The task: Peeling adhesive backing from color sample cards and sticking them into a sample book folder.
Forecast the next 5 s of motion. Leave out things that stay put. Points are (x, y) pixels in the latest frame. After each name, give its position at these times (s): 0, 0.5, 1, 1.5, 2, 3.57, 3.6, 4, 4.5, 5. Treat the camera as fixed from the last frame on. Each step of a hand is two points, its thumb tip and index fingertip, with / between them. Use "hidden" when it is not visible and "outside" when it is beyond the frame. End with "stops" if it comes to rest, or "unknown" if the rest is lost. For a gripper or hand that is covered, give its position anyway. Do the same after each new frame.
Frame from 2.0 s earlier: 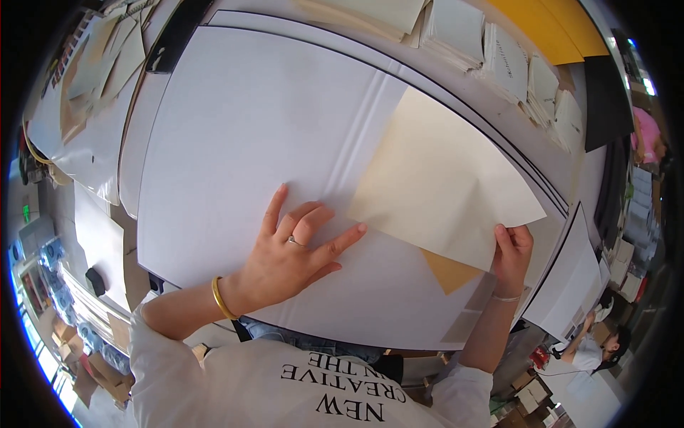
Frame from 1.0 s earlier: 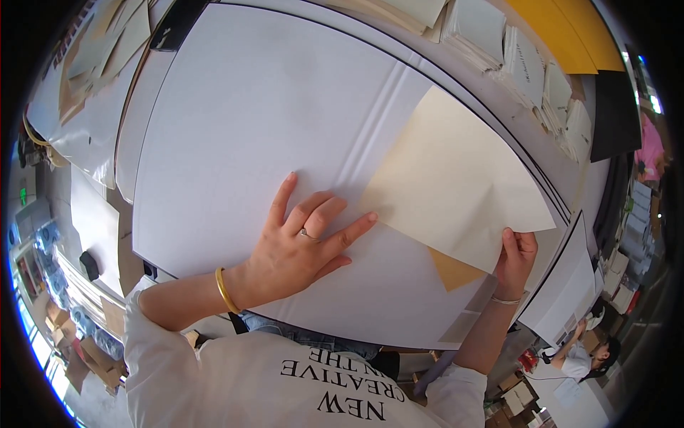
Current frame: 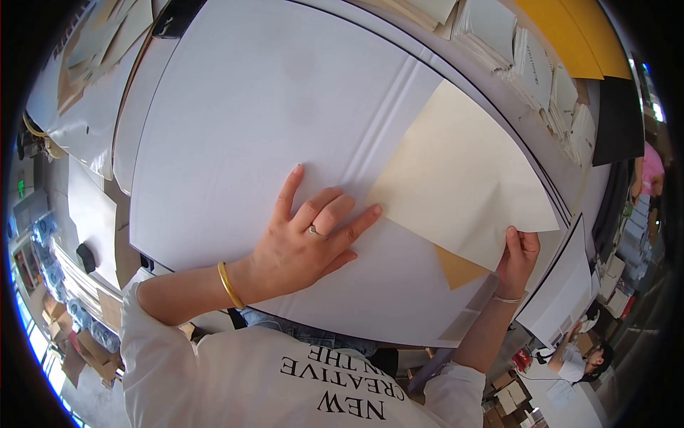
large cream sample sheet: (462, 178) (463, 178) (463, 178) (462, 178) (459, 176) (452, 177) (453, 179) (449, 178) stops
large brown backing paper: (457, 269) (457, 269) (458, 269) (457, 270) (456, 269) (451, 266) (450, 265) (446, 264) (440, 258) (437, 258)
right hand: (511, 230)/(511, 213) (511, 231)/(511, 214) (512, 231)/(512, 216) (511, 228)/(513, 211) (509, 231)/(511, 210) (503, 223)/(505, 205) (503, 224)/(505, 205) (500, 223)/(505, 203) (496, 217)/(500, 197) (494, 215)/(499, 195)

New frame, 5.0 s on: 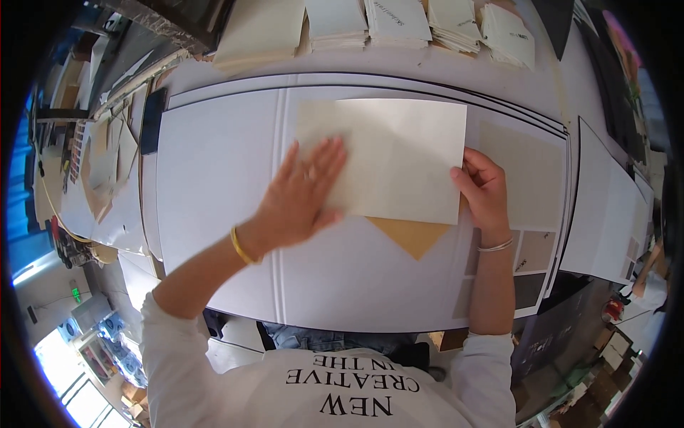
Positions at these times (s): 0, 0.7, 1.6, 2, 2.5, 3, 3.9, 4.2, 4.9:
large brown backing paper: (413, 235) (412, 236) (476, 191) (472, 186) (469, 182) (477, 176) (539, 121) (532, 119) (524, 114)
left hand: (344, 212)/(342, 151) (350, 157)/(324, 89) (350, 252)/(373, 202) (358, 132)/(367, 87) (369, 130)/(377, 86) (383, 156)/(392, 111) (428, 217)/(436, 165) (416, 190)/(427, 140) (456, 162)/(442, 108)
right hand: (452, 169)/(448, 147) (450, 169)/(447, 149) (495, 171)/(495, 154) (494, 166)/(493, 150) (495, 162)/(494, 148) (518, 162)/(514, 151) (559, 171)/(559, 164) (556, 167)/(556, 161) (552, 160)/(552, 153)

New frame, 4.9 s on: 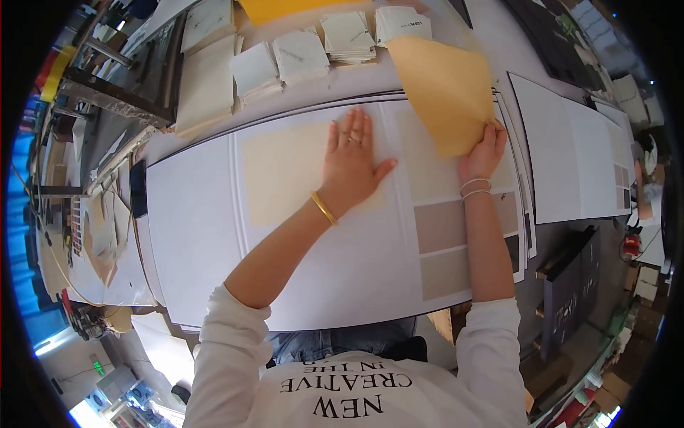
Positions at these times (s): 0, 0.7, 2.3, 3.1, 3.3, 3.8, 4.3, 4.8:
small white sample card: (254, 67) (254, 67) (254, 67) (254, 67) (245, 69) (251, 118) (267, 196) (297, 298)
left hand: (391, 159)/(364, 117) (400, 225)/(387, 177) (398, 255)/(417, 230) (281, 94)/(254, 62) (252, 101)/(252, 86) (315, 222)/(318, 222) (312, 291)/(314, 277) (306, 304)/(305, 285)
right hand: (489, 124)/(488, 117) (489, 122)/(487, 116) (520, 277)/(519, 278) (471, 226)/(475, 216) (458, 232)/(460, 223) (376, 250)/(382, 240) (309, 295)/(323, 292) (308, 303)/(310, 301)

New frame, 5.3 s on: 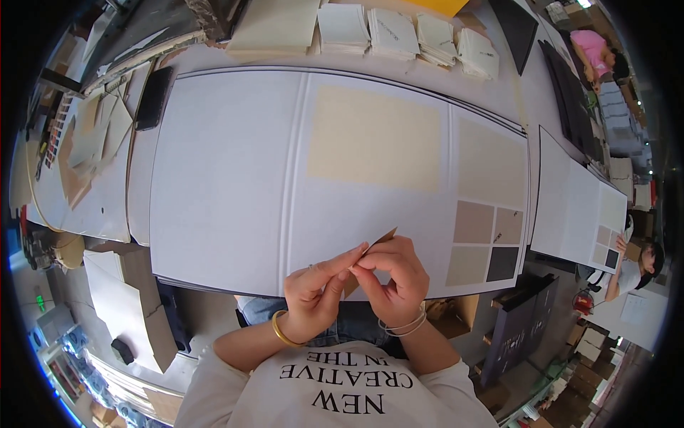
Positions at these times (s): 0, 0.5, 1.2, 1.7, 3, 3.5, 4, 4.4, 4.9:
small white sample card: (369, 251) (351, 279) (326, 257) (335, 211) (329, 207) (328, 206) (328, 205) (333, 207) (344, 207)
small brown backing paper: (384, 239) (364, 240) (366, 247) (383, 243) (385, 238) (384, 239) (383, 239) (383, 237) (420, 216)
left hand: (343, 269)/(356, 249) (345, 271)/(357, 264) (287, 257)/(286, 256) (302, 274)/(307, 247) (310, 272)/(314, 240) (310, 272)/(314, 239) (309, 272)/(314, 238) (335, 262)/(336, 213) (346, 255)/(340, 203)
right hand: (350, 265)/(363, 262) (357, 275)/(367, 268) (377, 272)/(381, 263) (380, 211)/(386, 213) (381, 208)/(386, 209) (380, 208)/(385, 209) (378, 207)/(383, 208) (376, 207)/(382, 205) (436, 210)/(440, 208)

